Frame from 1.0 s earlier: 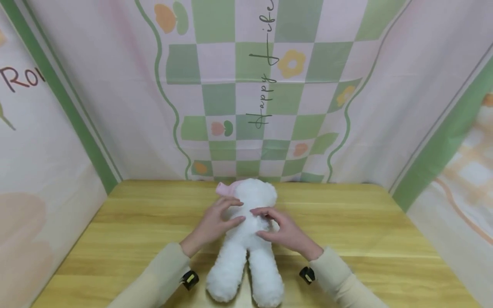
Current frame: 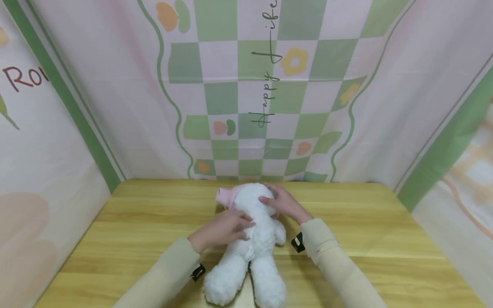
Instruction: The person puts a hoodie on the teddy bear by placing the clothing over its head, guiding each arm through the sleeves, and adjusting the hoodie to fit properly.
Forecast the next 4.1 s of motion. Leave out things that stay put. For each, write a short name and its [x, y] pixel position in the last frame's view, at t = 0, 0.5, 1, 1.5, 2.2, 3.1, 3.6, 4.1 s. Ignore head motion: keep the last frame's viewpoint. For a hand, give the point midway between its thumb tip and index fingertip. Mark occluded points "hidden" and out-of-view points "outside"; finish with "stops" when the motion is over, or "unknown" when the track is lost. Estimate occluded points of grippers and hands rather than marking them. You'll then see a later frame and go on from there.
small pink hoodie: [227, 197] [223, 194] [224, 195] [246, 192] [249, 194] [254, 195] [255, 198] [256, 203]
left hand: [262, 232] [261, 212] [259, 210] [259, 213] [263, 218] [264, 213] [265, 216] [266, 217]
right hand: [272, 191] [273, 193] [272, 195] [271, 203] [271, 206] [275, 202] [274, 203] [274, 206]

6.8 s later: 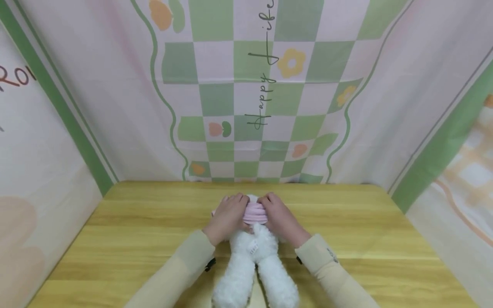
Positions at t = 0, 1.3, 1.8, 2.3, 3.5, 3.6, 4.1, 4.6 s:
left hand: [261, 217] [258, 220] [256, 216] [251, 213] [256, 221] [257, 221] [261, 223] [263, 217]
right hand: [270, 208] [271, 213] [274, 213] [274, 214] [278, 228] [278, 227] [273, 216] [269, 217]

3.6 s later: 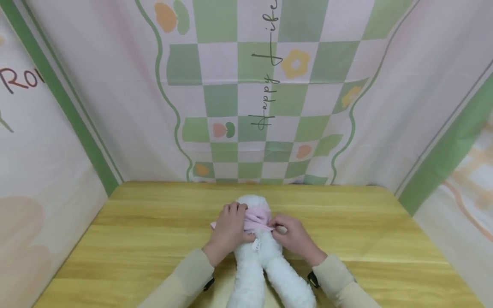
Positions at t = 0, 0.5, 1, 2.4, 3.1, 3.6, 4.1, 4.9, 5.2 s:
white teddy bear: [260, 245] [262, 245] [257, 247] [254, 250] [249, 251] [248, 257] [253, 252] [255, 240] [252, 228]
small pink hoodie: [256, 218] [258, 220] [255, 220] [245, 222] [240, 225] [240, 236] [248, 229] [254, 221] [249, 207]
left hand: [260, 222] [264, 224] [266, 218] [261, 195] [258, 202] [257, 196] [257, 203] [262, 242] [253, 227]
right hand: [281, 228] [277, 217] [272, 218] [266, 228] [254, 226] [255, 246] [276, 239] [275, 240] [273, 225]

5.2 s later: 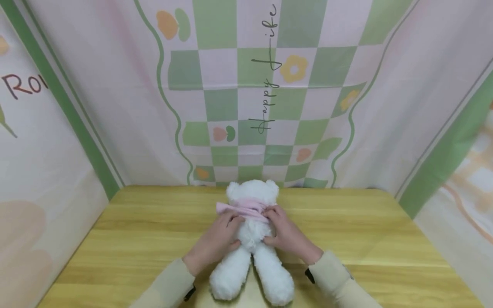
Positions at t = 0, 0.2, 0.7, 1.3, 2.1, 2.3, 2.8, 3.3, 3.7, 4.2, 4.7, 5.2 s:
white teddy bear: [253, 231] [253, 227] [253, 226] [256, 228] [253, 211] [253, 215] [258, 221] [258, 232] [258, 231] [261, 231] [261, 232] [255, 229]
small pink hoodie: [250, 210] [251, 204] [252, 203] [254, 207] [269, 199] [266, 199] [263, 201] [257, 212] [256, 209] [259, 209] [260, 210] [254, 207]
left hand: [253, 230] [254, 224] [257, 226] [259, 228] [255, 221] [258, 215] [262, 216] [261, 231] [260, 227] [274, 224] [270, 222] [262, 220]
right hand: [273, 228] [275, 224] [272, 223] [274, 230] [282, 226] [280, 226] [282, 224] [283, 228] [282, 225] [281, 215] [280, 227] [284, 213]

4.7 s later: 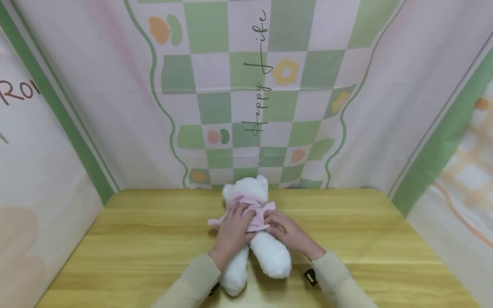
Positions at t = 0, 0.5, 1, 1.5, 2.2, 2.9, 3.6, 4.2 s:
right hand: [275, 228] [279, 214] [267, 216] [269, 217] [269, 223] [274, 221] [277, 225] [273, 226]

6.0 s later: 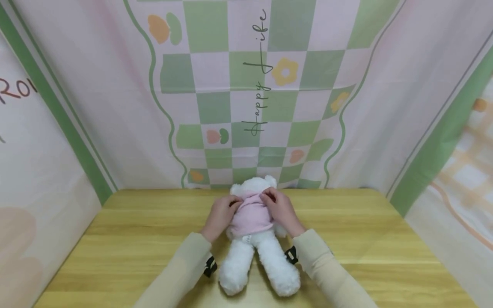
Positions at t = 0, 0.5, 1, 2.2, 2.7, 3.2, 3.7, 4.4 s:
white teddy bear: [254, 236] [255, 237] [257, 237] [263, 242] [265, 242] [263, 239] [261, 240] [259, 236]
small pink hoodie: [251, 215] [254, 215] [255, 216] [261, 218] [261, 218] [261, 217] [261, 216] [258, 213]
left hand: [254, 202] [250, 202] [258, 205] [266, 227] [265, 224] [253, 222] [255, 223] [261, 225]
right hand: [271, 195] [274, 196] [273, 200] [278, 210] [280, 214] [292, 215] [297, 227] [293, 222]

